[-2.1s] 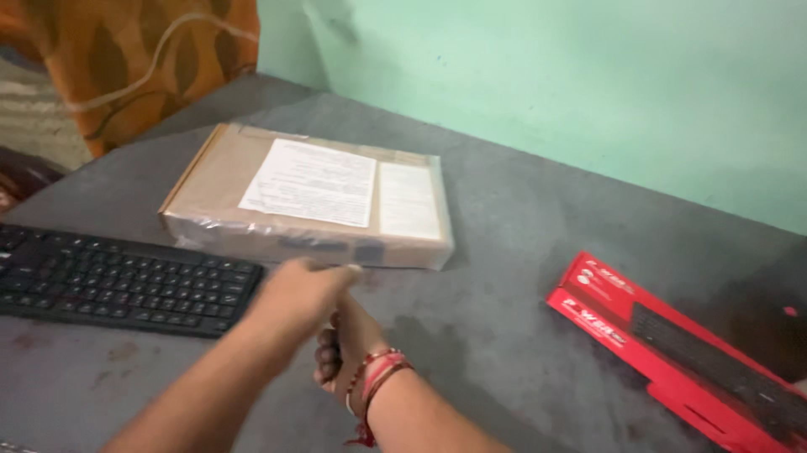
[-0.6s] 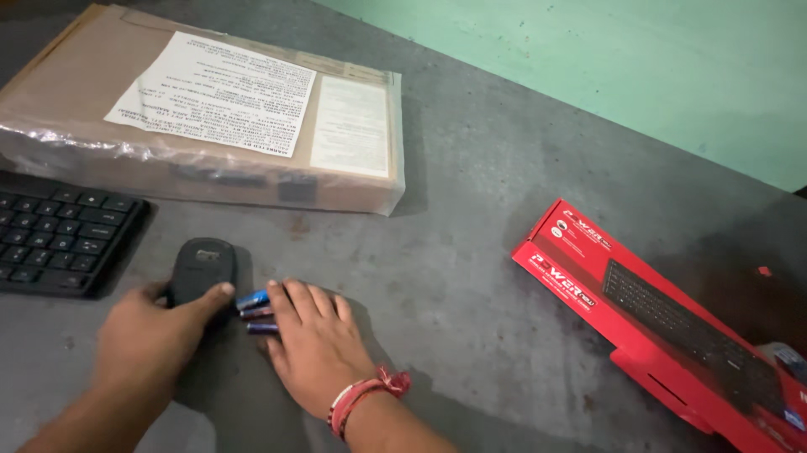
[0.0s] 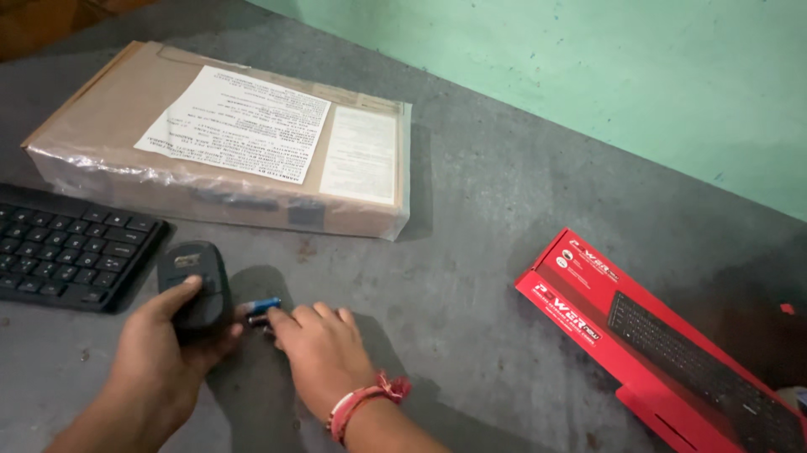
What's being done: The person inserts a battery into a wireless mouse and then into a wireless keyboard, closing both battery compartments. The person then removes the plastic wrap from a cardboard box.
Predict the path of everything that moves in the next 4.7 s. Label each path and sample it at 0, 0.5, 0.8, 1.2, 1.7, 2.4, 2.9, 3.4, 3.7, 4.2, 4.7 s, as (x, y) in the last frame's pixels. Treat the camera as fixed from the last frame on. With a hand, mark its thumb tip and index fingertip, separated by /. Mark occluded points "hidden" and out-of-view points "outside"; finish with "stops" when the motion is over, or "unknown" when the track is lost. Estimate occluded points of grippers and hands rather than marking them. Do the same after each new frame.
black wireless mouse: (197, 289) (233, 275) (254, 264) (270, 255) (274, 249) (277, 226) (284, 193) (261, 235) (263, 259) (290, 281) (291, 225)
black mouse battery cover: (202, 310) (239, 292) (260, 279) (278, 265) (359, 272) (362, 268) stops
dark purple-blue battery: (267, 331) (307, 292) (305, 293) (297, 295) (376, 275) (355, 226) (307, 165) (298, 210) (313, 276) (301, 281) (291, 218)
left hand: (191, 281)/(216, 290) (242, 274)/(241, 265) (236, 249)/(270, 257) (251, 251)/(271, 251) (252, 238)/(281, 243) (243, 229)/(285, 218) (269, 199)/(303, 198) (253, 244)/(280, 243) (255, 266)/(282, 268) (277, 280)/(299, 291) (255, 223)/(299, 216)
right hand: (279, 341)/(271, 315) (313, 294)/(313, 288) (267, 304)/(306, 298) (275, 301)/(299, 295) (352, 269)/(376, 283) (360, 209)/(343, 210) (316, 165)/(318, 155) (284, 213)/(293, 199) (303, 282)/(296, 273) (294, 278)/(316, 257) (285, 224)/(302, 218)

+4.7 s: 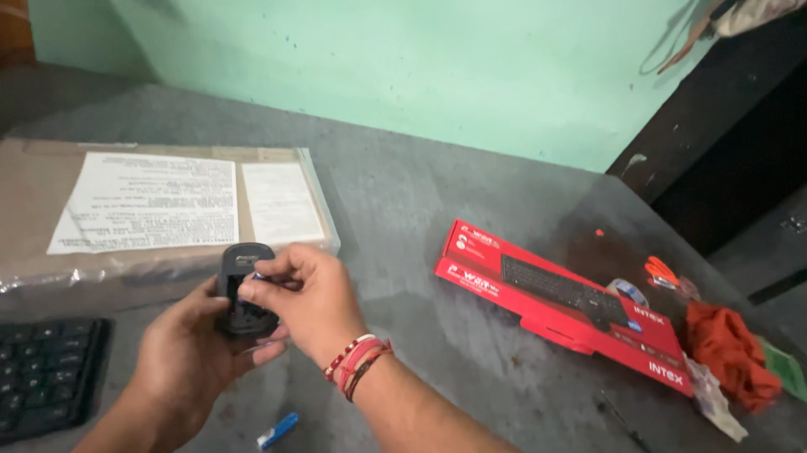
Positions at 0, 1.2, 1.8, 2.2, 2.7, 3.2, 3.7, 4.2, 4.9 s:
black wireless mouse: (247, 289) (305, 208) (321, 214) (344, 220) (330, 240) (325, 262) (332, 259) (335, 245) (331, 242)
dark purple-blue battery: (251, 284) (310, 204) (321, 229) (334, 225) (348, 201) (334, 237) (329, 239) (334, 234) hidden
left hand: (216, 298)/(250, 280) (272, 215)/(313, 209) (296, 216)/(323, 214) (312, 216)/(341, 214) (304, 233)/(337, 236) (314, 247)/(337, 260) (323, 242)/(347, 248) (313, 228)/(348, 238) (320, 240)/(341, 244)
right hand: (249, 290)/(260, 281) (327, 185)/(330, 160) (313, 209)/(319, 206) (338, 221)/(335, 212) (351, 186)/(353, 175) (338, 225)/(337, 208) (333, 230)/(334, 215) (340, 220)/(336, 212) (337, 258)/(331, 250)

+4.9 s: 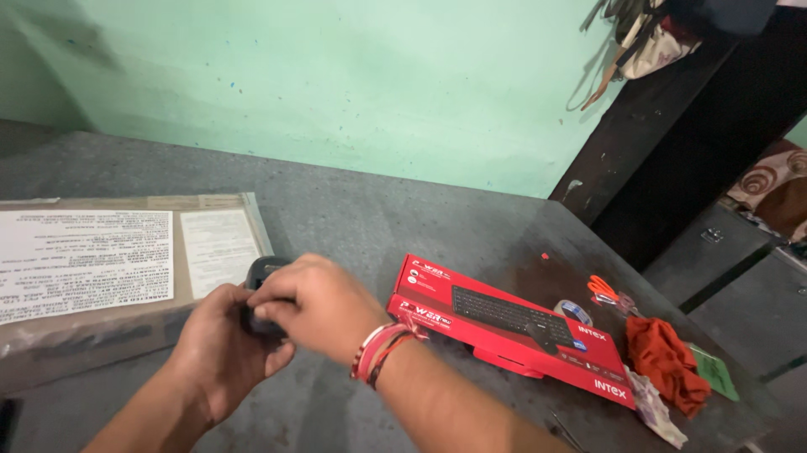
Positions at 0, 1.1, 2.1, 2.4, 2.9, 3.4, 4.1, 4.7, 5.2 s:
black wireless mouse: (265, 294) (303, 299) (274, 305) (255, 303) (161, 322) (74, 432) (94, 405) (170, 332) (189, 320)
dark purple-blue battery: hidden hidden hidden hidden (147, 328) (61, 446) (80, 418) hidden hidden
dark purple-blue battery: hidden hidden (184, 404) (184, 404) (184, 404) (149, 377) (97, 336) (152, 356) (172, 352)
left hand: (253, 293)/(276, 295) (277, 294)/(316, 291) (260, 322)/(271, 338) (240, 319)/(252, 335) (141, 344)/(161, 336) outside/(100, 420) (39, 438)/(109, 392) (129, 351)/(175, 318) (152, 340)/(192, 314)
right hand: (266, 314)/(260, 306) (292, 304)/(327, 239) (262, 275)/(270, 248) (247, 273)/(254, 249) (207, 284)/(211, 286) outside/(165, 400) (102, 338)/(107, 313) (144, 332)/(148, 316) (188, 346)/(170, 325)

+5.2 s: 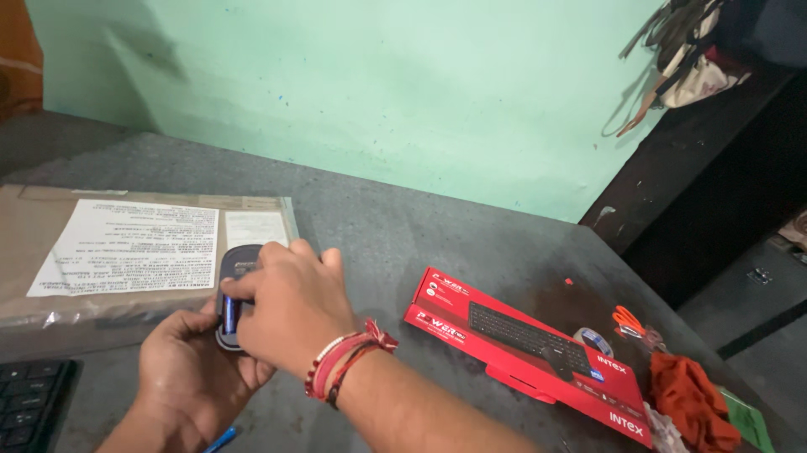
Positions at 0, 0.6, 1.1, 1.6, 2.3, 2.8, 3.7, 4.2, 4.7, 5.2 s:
black wireless mouse: (241, 294) (245, 273) (257, 259) (283, 266) (261, 255) (229, 286) (198, 361) (198, 357) (206, 359) (205, 364)
black mouse battery cover: (287, 341) (287, 341) (287, 341) (287, 341) (287, 341) (287, 341) (274, 367) (200, 374) (192, 384) (202, 384)
dark purple-blue battery: (231, 315) (240, 294) (245, 266) (273, 271) (247, 249) (225, 297) (192, 367) (192, 356) (198, 356) (195, 372)
left hand: (209, 309)/(243, 290) (216, 281)/(249, 258) (228, 273)/(263, 239) (262, 271)/(288, 251) (249, 250)/(274, 240) (213, 270)/(247, 283) (170, 355)/(206, 346) (172, 354)/(211, 352) (186, 345)/(207, 358) (178, 365)/(205, 359)
right hand: (242, 312)/(228, 294) (258, 294)/(243, 266) (305, 282)/(269, 235) (300, 242)/(315, 233) (262, 228)/(278, 236) (261, 268)/(256, 278) (276, 376)/(263, 367) (200, 395)/(181, 370) (190, 408)/(196, 375) (195, 419)/(202, 374)

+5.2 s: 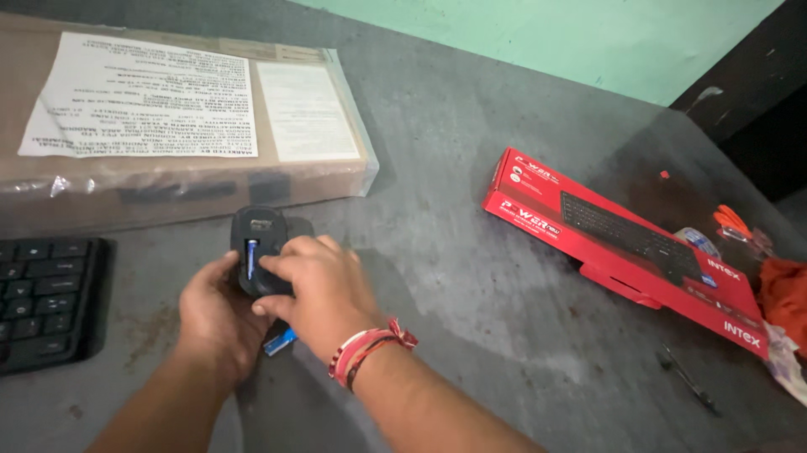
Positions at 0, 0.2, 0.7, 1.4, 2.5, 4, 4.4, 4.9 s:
black wireless mouse: (260, 250) (258, 248) (265, 247) (272, 246) (280, 259) (290, 265) (288, 268) (362, 267)
black mouse battery cover: (270, 276) (252, 276) (261, 272) hidden (269, 280) (282, 286) (279, 286) hidden
dark purple-blue battery: (251, 259) (253, 246) (259, 243) hidden hidden hidden hidden hidden
left hand: (230, 250)/(258, 246) (231, 255)/(261, 249) (237, 252)/(258, 248) (245, 251)/(269, 252) (255, 256)/(285, 263) (274, 240)/(302, 264) (233, 226)/(280, 250) (294, 271)/(290, 279)
right hand: (261, 310)/(262, 262) (261, 308)/(251, 271) (262, 293)/(257, 255) (263, 295)/(258, 265) (270, 310)/(273, 257) (279, 254)/(283, 251) (285, 274)/(291, 255) (334, 283)/(348, 248)

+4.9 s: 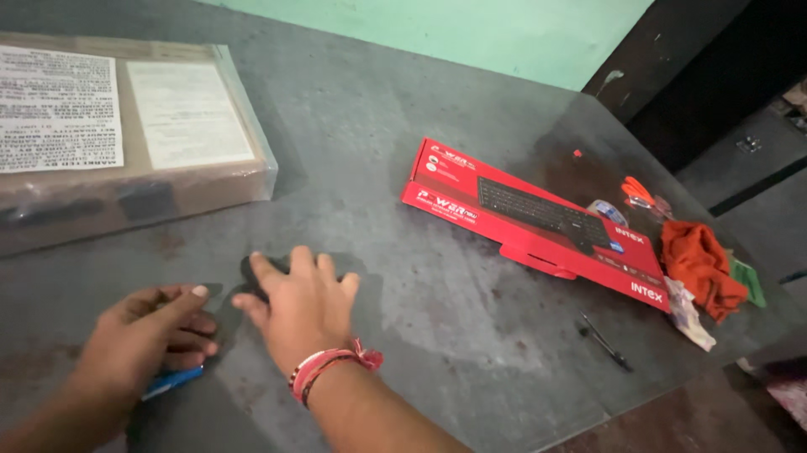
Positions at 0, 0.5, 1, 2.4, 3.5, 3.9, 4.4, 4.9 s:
black wireless mouse: (269, 279) (275, 291) (287, 309) (287, 309) (287, 309) (287, 309) (287, 309) hidden
left hand: (197, 293)/(200, 303) (218, 314)/(215, 293) (116, 287)/(117, 273) outside (137, 410)/(104, 302) outside outside outside
right hand: (240, 301)/(256, 260) (251, 323)/(256, 283) (154, 346)/(137, 297) outside (158, 423)/(139, 344) (69, 429)/(60, 339) (69, 377)/(64, 311) (22, 323)/(23, 250)

